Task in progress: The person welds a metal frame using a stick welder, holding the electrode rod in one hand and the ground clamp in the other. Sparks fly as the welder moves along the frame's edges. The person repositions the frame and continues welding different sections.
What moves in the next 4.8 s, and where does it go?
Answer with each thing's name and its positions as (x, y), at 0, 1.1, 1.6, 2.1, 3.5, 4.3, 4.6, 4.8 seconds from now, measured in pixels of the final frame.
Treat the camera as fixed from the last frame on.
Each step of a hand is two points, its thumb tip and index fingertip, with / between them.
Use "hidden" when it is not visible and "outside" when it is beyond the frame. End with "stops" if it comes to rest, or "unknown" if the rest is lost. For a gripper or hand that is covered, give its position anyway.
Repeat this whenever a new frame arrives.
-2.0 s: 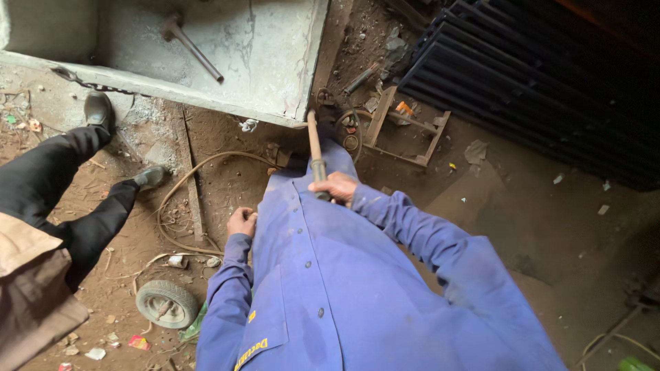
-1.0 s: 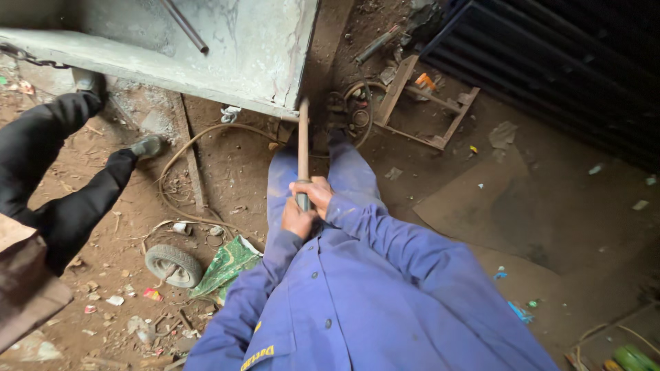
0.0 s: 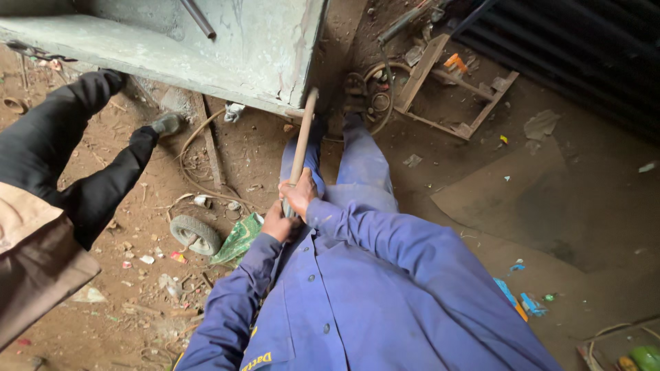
metal bending bar with pronged end: (300, 154) (301, 150) (301, 147) (291, 129) (334, 160) (310, 137) (302, 148) (309, 144)
red-tipped welding electrode holder with cable: (403, 22) (403, 22) (403, 22) hidden outside (469, 67) (408, 138) (374, 151)
left hand: (298, 219)/(294, 206) (299, 208)/(289, 201) (303, 209)/(291, 197) (298, 205)/(290, 184) (349, 190)/(332, 184) (312, 188)/(302, 178) (304, 195)/(296, 189) (312, 191)/(303, 186)
right hand: (283, 185)/(295, 179) (286, 188)/(300, 177) (285, 183)/(298, 175) (269, 175)/(290, 161) (413, 16)/outside (469, 92)/(464, 91) (434, 150)/(435, 148) (414, 162)/(414, 154)

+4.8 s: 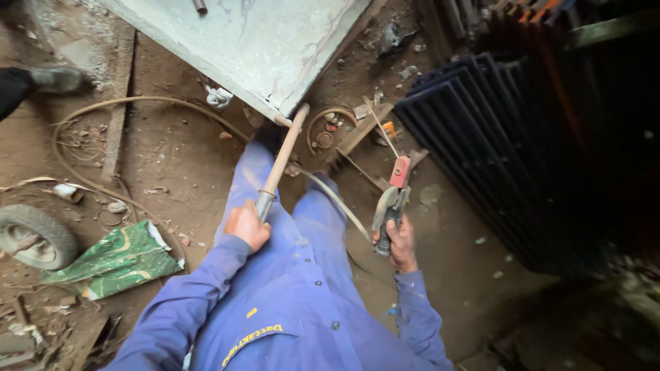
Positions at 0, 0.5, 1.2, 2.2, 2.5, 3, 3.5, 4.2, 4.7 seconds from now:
red-tipped welding electrode holder with cable: (392, 204) (387, 185) (380, 174) (373, 166) (370, 163) (369, 168) (367, 166) (366, 172) (364, 173)
left hand: (265, 223)/(254, 214) (280, 217)/(268, 208) (261, 216)/(249, 207) (258, 212)/(250, 210) (261, 215)/(252, 210) stops
right hand: (389, 220)/(384, 213) (383, 213)/(389, 184) (380, 213)/(395, 174) (372, 205)/(388, 167) (371, 200)/(383, 171) (371, 202)/(385, 176) (367, 202)/(378, 171) (366, 214)/(387, 182) (364, 213)/(383, 182)

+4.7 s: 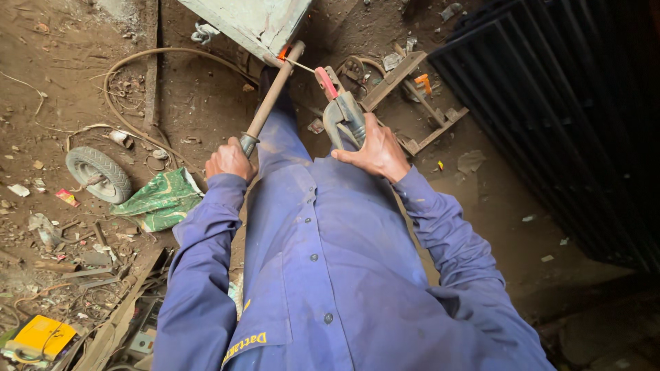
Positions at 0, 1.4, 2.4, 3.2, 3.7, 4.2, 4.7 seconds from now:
red-tipped welding electrode holder with cable: (342, 112) (353, 90) (353, 92) (351, 98) stops
right hand: (335, 156)/(363, 123) (351, 127)/(361, 108) (352, 134)/(375, 104) (349, 145)/(375, 108) (346, 142)/(372, 108) (345, 143)/(362, 104) (347, 142)/(367, 106)

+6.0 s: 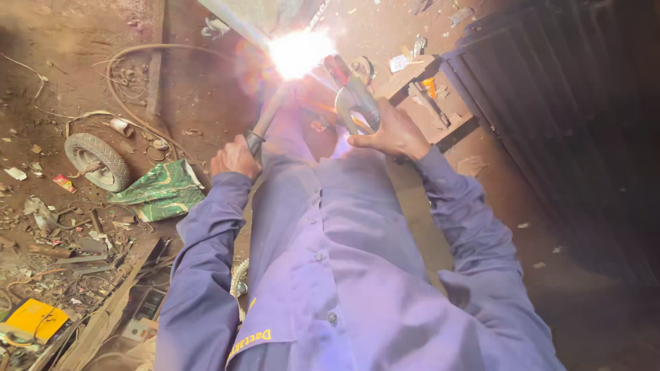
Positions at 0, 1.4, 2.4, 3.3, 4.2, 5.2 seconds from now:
right hand: (350, 140)/(372, 101) (345, 148)/(368, 103) (347, 147)/(371, 114) (345, 145)/(364, 112) (347, 147)/(372, 114) (343, 147)/(369, 107)

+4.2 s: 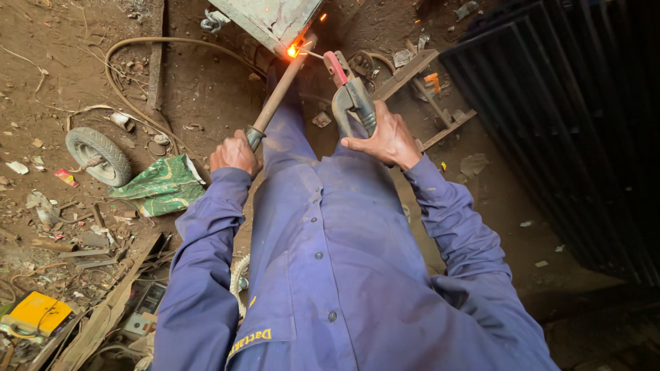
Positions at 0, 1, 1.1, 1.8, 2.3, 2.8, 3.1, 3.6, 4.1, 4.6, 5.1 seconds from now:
red-tipped welding electrode holder with cable: (351, 96) (350, 99) (349, 99) (348, 94) (347, 101) (340, 90) (337, 95) stops
left hand: (253, 153)/(240, 144) (255, 155)/(243, 144) (255, 152)/(244, 145) (252, 151)/(243, 144) (255, 152)/(244, 144) (245, 140)/(240, 134) (248, 150)/(239, 140) (244, 146)/(237, 141) (249, 152)/(238, 146) stops
right hand: (346, 143)/(372, 109) (343, 142)/(369, 102) (343, 142)/(368, 102) (344, 141)/(369, 103) (342, 140)/(367, 103) (336, 128)/(358, 96) (331, 134)/(353, 85) (339, 136)/(363, 101) (335, 139)/(359, 108) stops

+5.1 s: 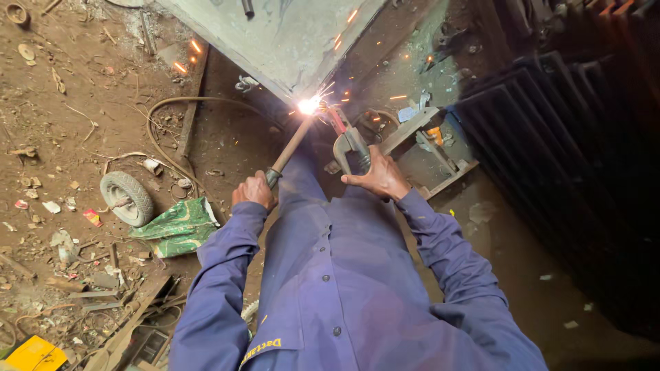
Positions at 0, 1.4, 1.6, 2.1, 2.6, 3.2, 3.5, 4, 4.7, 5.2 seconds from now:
metal bending bar with pronged end: (291, 147) (291, 145) (290, 144) (290, 141) (285, 141) (289, 137) (301, 144) (243, 129) (288, 140) (316, 113)
red-tipped welding electrode holder with cable: (351, 145) (353, 142) (367, 134) (376, 139) (376, 143) (381, 146) (384, 142) (386, 134) (392, 132) (402, 121)
left hand: (269, 190)/(261, 184) (268, 190)/(261, 182) (267, 190)/(259, 182) (270, 191)/(258, 182) (263, 185)/(256, 177) (285, 181)/(275, 167) (291, 188)/(278, 180) (237, 180)/(225, 158) (304, 175)/(302, 173) (345, 167)/(329, 166)
right hand: (344, 179)/(366, 153) (345, 174)/(363, 146) (355, 164)/(376, 140) (363, 170)/(385, 150) (364, 173)/(385, 152) (366, 176)/(389, 153) (368, 169)/(388, 150) (368, 162)/(386, 151) (372, 157)/(392, 145) (375, 147)/(398, 132)

